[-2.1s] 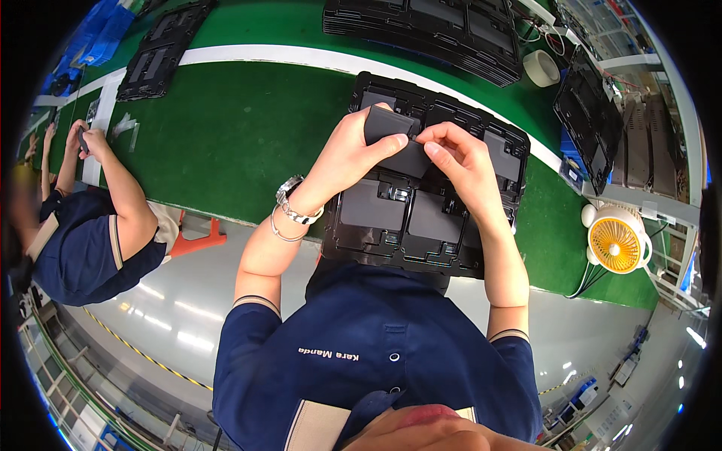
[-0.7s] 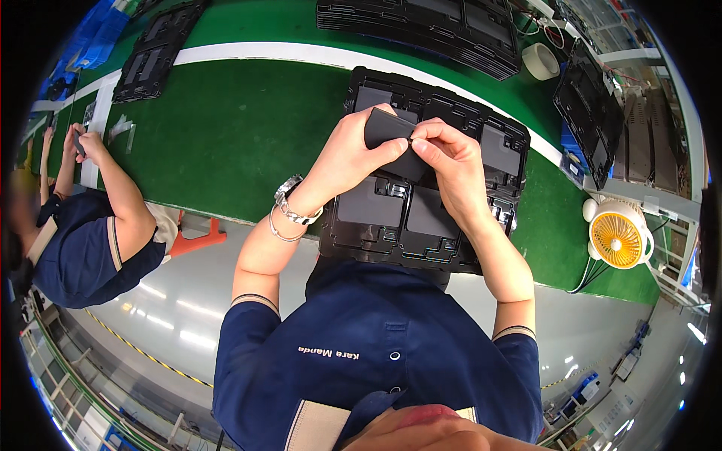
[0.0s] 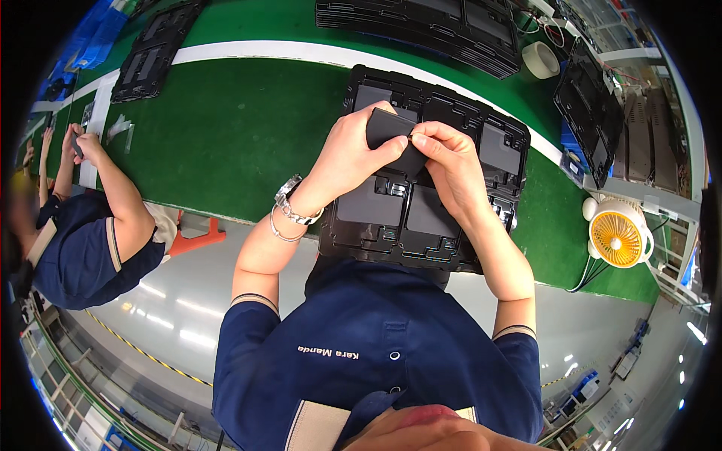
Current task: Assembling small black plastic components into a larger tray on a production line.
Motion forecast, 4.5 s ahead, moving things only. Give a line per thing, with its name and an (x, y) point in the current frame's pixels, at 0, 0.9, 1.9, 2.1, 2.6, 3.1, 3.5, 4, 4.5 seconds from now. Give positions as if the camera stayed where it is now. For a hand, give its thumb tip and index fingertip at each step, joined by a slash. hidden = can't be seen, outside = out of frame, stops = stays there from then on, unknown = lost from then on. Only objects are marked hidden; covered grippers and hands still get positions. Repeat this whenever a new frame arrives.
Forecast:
flat black notched plastic panel: (397, 142) (409, 130) (437, 118) stops
flat black notched plastic panel: (499, 152) (499, 152) (490, 146) (493, 150) (494, 158) (415, 162) (414, 160) (412, 140) (411, 144)
left hand: (405, 142)/(389, 134) (397, 123)/(392, 114) (380, 102)/(383, 87) (394, 113)/(398, 103) (429, 155)/(431, 140) (436, 173)/(429, 153) (434, 173)/(426, 152) (426, 157)/(414, 138) (424, 159)/(412, 139)
right hand: (415, 138)/(409, 134) (443, 136)/(441, 131) (496, 132)/(499, 122) (501, 135)/(504, 126) (505, 138)/(506, 135) (435, 144)/(438, 140) (435, 145)/(436, 136) (439, 140)/(447, 135) (443, 140)/(449, 139)

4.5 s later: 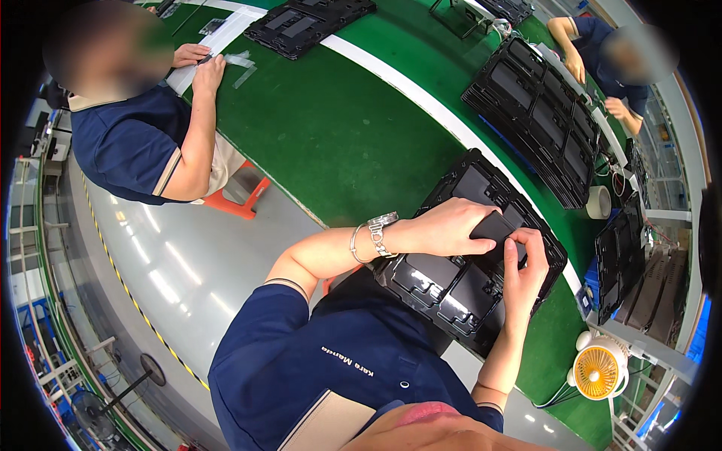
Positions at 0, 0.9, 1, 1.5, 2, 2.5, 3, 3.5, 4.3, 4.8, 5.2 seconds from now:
left hand: (491, 247)/(488, 228) (489, 246)/(486, 228) (489, 246)/(485, 228) (490, 244)/(487, 226) (485, 240)/(486, 211) (483, 243)/(482, 221) (484, 246)/(482, 225) (488, 234)/(474, 225) (484, 234)/(471, 224) (487, 226)/(477, 223) (486, 224)/(479, 221)

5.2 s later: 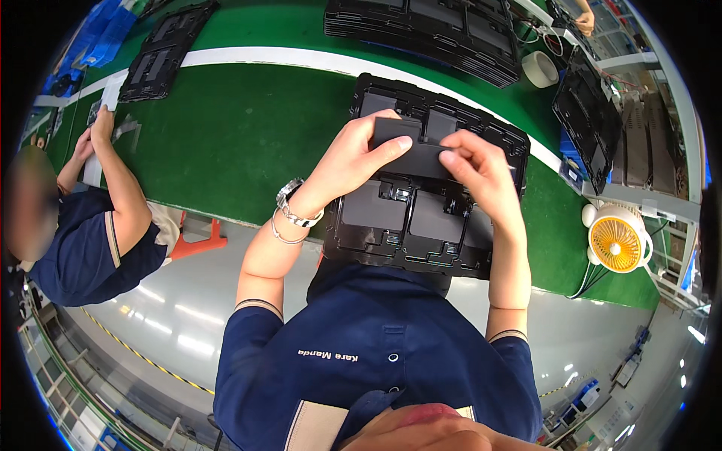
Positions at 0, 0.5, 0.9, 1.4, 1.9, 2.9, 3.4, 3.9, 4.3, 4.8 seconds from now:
flat black notched plastic panel: (412, 150) (506, 162) (496, 157) stops
flat black notched plastic panel: (373, 207) (373, 207) (375, 208) (396, 186) (409, 145) (414, 183) (412, 187) (412, 186) (410, 186) (412, 180)
left hand: (408, 145)/(402, 144) (379, 179)/(372, 158) (359, 222)/(359, 178) (390, 183)/(379, 163) (422, 145)/(412, 140) (421, 174)/(416, 171) (421, 181)/(414, 176) (419, 178)/(413, 173) (419, 179)/(410, 174) (421, 182)/(409, 177)
right hand: (437, 158)/(439, 158) (528, 163)/(524, 160) (500, 166)/(523, 151) (447, 182)/(452, 157) (435, 154)/(437, 143) (423, 176)/(431, 170) (421, 180)/(428, 175) unknown

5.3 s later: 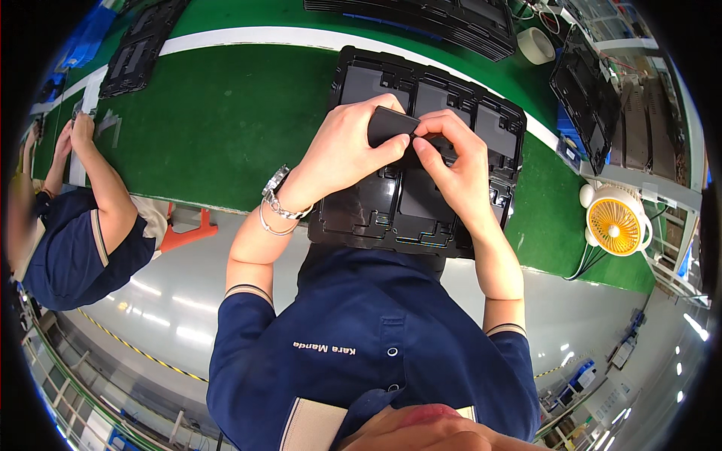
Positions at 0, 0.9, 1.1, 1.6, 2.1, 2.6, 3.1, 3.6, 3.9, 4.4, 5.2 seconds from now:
flat black notched plastic panel: (398, 136) (399, 138) (397, 138) (396, 136) (386, 138) (360, 178) (346, 165) stops
flat black notched plastic panel: (425, 197) (425, 197) (425, 197) (425, 197) (425, 197) (423, 197) (430, 204) (390, 213) (392, 210) (393, 214) (390, 206)
left hand: (406, 139)/(392, 130) (409, 144)/(394, 132) (407, 142)/(393, 130) (407, 139)/(392, 130) (390, 127)/(386, 126) (356, 164)/(347, 144) (362, 184)/(359, 159) (398, 211)/(386, 193) (401, 211)/(388, 192) (401, 217)/(392, 194) (396, 208)/(389, 192)
right hand: (413, 143)/(418, 133) (415, 143)/(418, 138) (413, 139)/(414, 137) (417, 134)/(411, 128) (423, 134)/(407, 127) (435, 185)/(437, 170) (435, 195)/(443, 180) (417, 201)/(418, 186) (413, 204)/(416, 195) (415, 211)/(419, 204) (411, 203)/(415, 196)

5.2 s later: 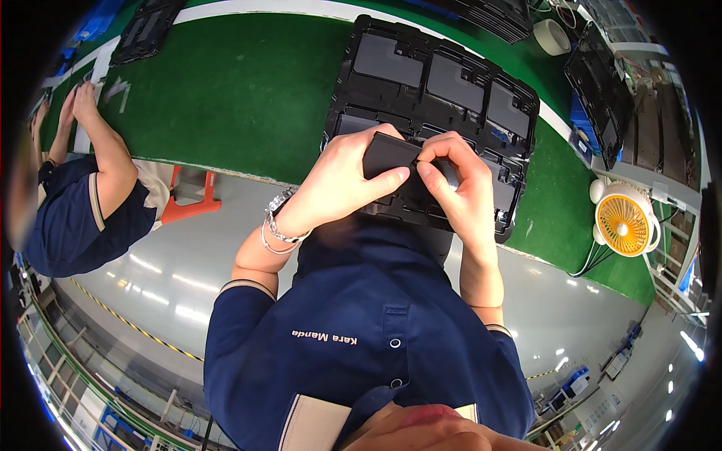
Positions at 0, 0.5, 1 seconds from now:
right hand: (421, 169)/(425, 162) (410, 175)/(414, 169) (408, 173)/(409, 170)

